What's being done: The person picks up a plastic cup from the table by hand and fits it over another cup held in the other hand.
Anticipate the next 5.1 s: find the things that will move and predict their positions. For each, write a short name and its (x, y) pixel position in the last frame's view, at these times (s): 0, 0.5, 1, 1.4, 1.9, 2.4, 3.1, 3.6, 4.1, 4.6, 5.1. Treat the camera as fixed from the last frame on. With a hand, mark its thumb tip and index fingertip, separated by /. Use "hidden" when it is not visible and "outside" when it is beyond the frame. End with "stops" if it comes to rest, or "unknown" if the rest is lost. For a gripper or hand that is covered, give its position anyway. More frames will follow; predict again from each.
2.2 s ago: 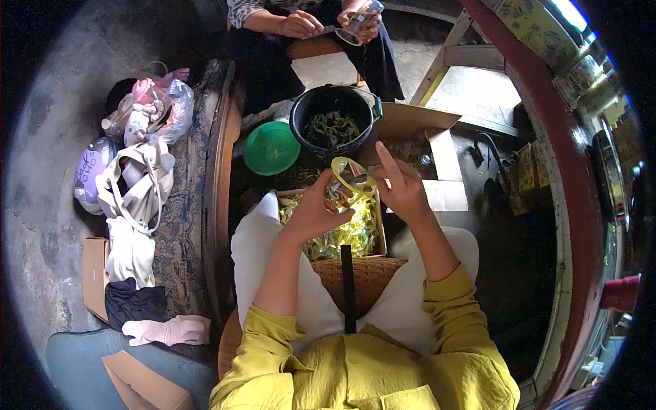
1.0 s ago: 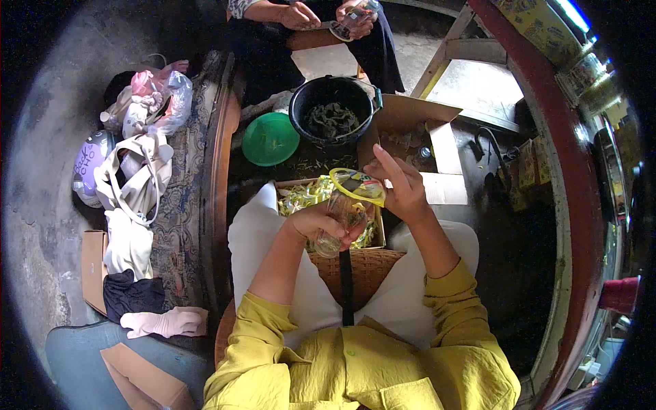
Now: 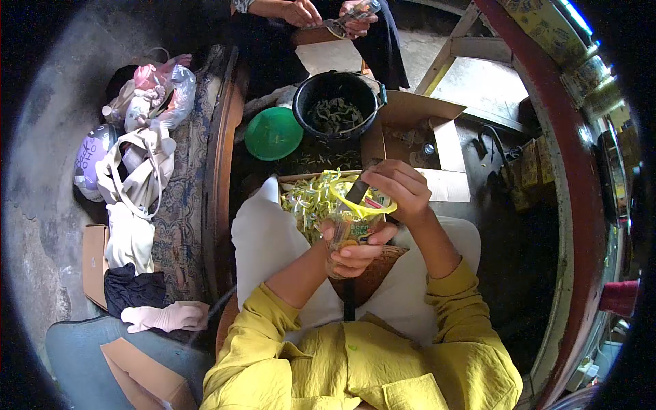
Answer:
clear plastic cup with yellow rim: (355, 221) (368, 206) (362, 184) (362, 183) (360, 187) (355, 195) (350, 201) (354, 209) (348, 204) (315, 144) (304, 143)
small metal blade: (358, 190) (378, 162) (369, 168) (370, 167) (363, 171) (364, 173) (365, 173) (365, 178) (407, 155) (374, 167) (353, 174)
printed film cup lid: (374, 199) (376, 168) (380, 173) (375, 180) (376, 181) (377, 179) (375, 181) (379, 189) (401, 146) hidden hidden
left hand: (320, 232)/(368, 239) (351, 199)/(379, 182) (370, 216)/(365, 173) (371, 215)/(367, 171) (368, 218)/(366, 176) (365, 220)/(364, 186) (350, 220)/(374, 209) (340, 226)/(378, 225) (329, 227)/(372, 217) (318, 166)/(310, 132) (327, 162)/(294, 135)
right hand: (372, 193)/(369, 174) (396, 166)/(387, 147) (389, 163)/(387, 141) (389, 160)/(398, 133) (385, 167)/(378, 146) (381, 167)/(378, 151) (378, 174)/(375, 161) (377, 175)/(372, 162) (415, 147)/(418, 146) (349, 212)/(341, 208) (371, 187)/(358, 173)

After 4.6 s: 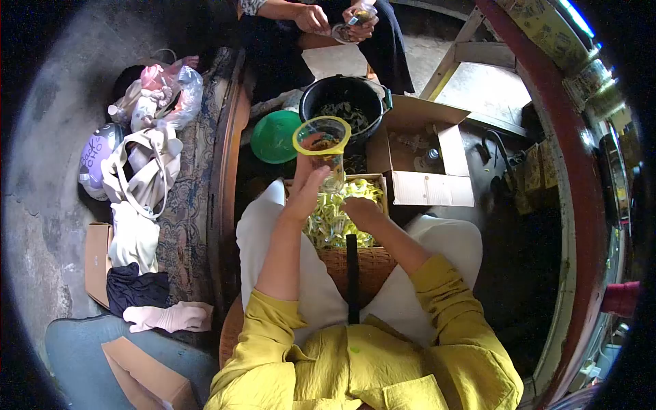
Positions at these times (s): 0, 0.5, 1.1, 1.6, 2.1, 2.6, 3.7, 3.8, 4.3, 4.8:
clear plastic cup with yellow rim: (324, 147) (313, 146) (336, 153) (341, 159) (346, 160) (354, 166) (357, 173) (357, 175) (347, 166) (344, 162)
small metal blade: (381, 170) (359, 178) (373, 152) (372, 154) (377, 152) (382, 147) (385, 147) (384, 147) (384, 152) (381, 153)
left hand: (326, 168)/(319, 135) (335, 164)/(303, 138) (356, 175)/(325, 139) (361, 177)/(334, 143) (366, 177)/(339, 144) (372, 185)/(345, 148) (372, 196)/(357, 155) (371, 199)/(358, 158) (365, 188)/(346, 148) (362, 185)/(342, 146)
right hand: (355, 216)/(347, 211) (377, 191)/(364, 176) (375, 167)/(380, 160) (377, 165)/(380, 157) (381, 167)/(384, 155) (386, 166)/(388, 153) (389, 168)/(391, 155) (390, 167)/(392, 154) (388, 169)/(392, 157) (383, 174)/(386, 164)

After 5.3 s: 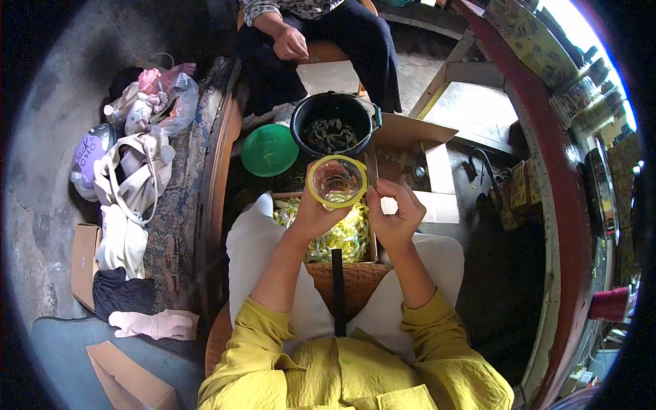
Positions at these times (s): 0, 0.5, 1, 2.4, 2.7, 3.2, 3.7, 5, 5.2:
clear plastic cup with yellow rim: (337, 181) (348, 190) (339, 180) (349, 185) (346, 187) (343, 184) (350, 189) (353, 193) (342, 182)
left hand: (354, 205)/(336, 165) (360, 213)/(349, 173) (363, 206)/(337, 165) (368, 207)/(353, 168) (366, 211)/(352, 169) (364, 204)/(351, 168) (368, 210)/(356, 171) (368, 218)/(357, 175) (366, 206)/(345, 166)

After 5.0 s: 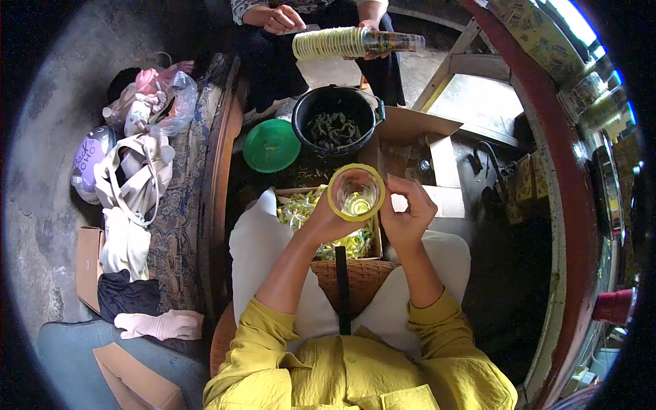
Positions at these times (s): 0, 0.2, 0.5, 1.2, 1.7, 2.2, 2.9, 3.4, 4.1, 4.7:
clear plastic cup with yellow rim: (356, 192) (344, 181) (343, 178) (344, 178) (347, 179) (351, 184) (349, 183) (346, 184) (351, 189) (351, 197)
left hand: (372, 218)/(360, 173) (369, 205)/(347, 165) (365, 198)/(344, 160) (367, 196)/(346, 161) (369, 199)/(348, 162) (371, 205)/(354, 168) (368, 205)/(351, 167) (367, 207)/(351, 166) (368, 214)/(357, 171) (365, 224)/(359, 177)

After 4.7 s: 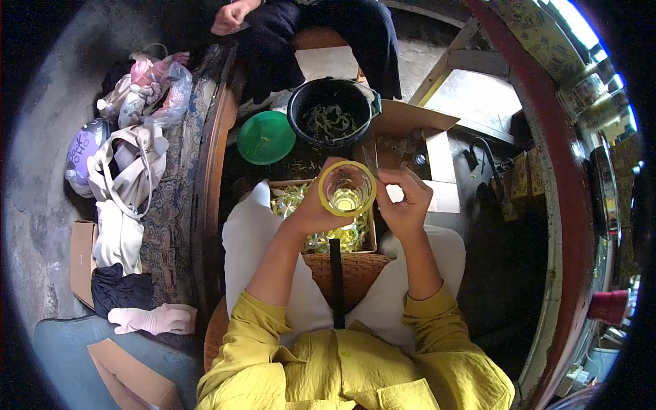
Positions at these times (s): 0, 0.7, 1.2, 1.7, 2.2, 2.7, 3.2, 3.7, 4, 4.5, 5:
clear plastic cup with yellow rim: (346, 189) (346, 170) (350, 182) (346, 186) (342, 179) (340, 173) (341, 175) (344, 177) (349, 185) (335, 167) (342, 168)
left hand: (361, 216)/(356, 169) (356, 196)/(344, 151) (364, 206)/(355, 164) (359, 212)/(356, 170) (361, 202)/(349, 162) (359, 196)/(343, 155) (359, 196)/(346, 158) (359, 201)/(349, 161) (364, 209)/(355, 166) (349, 198)/(338, 151) (363, 190)/(340, 155)

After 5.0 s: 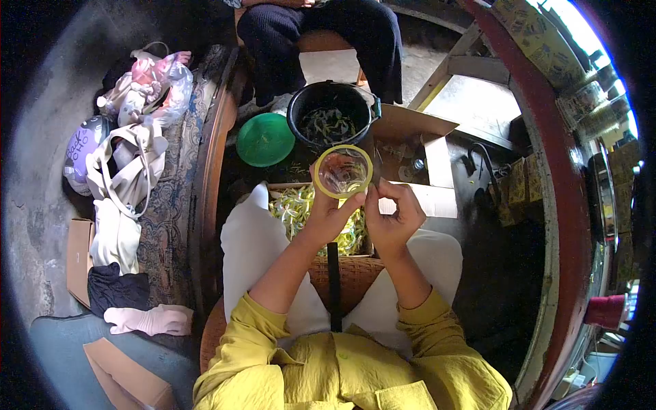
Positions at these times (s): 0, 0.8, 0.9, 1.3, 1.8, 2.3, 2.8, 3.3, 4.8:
clear plastic cup with yellow rim: (342, 172) (347, 176) (348, 176) (351, 178) (346, 176) (339, 181) (350, 191) (341, 185) (351, 191)
left hand: (363, 195)/(340, 160) (369, 195)/(341, 163) (369, 196)/(341, 164) (370, 201)/(347, 164) (364, 199)/(342, 162) (363, 205)/(335, 157) (367, 216)/(348, 166) (363, 209)/(341, 160) (366, 217)/(359, 171)

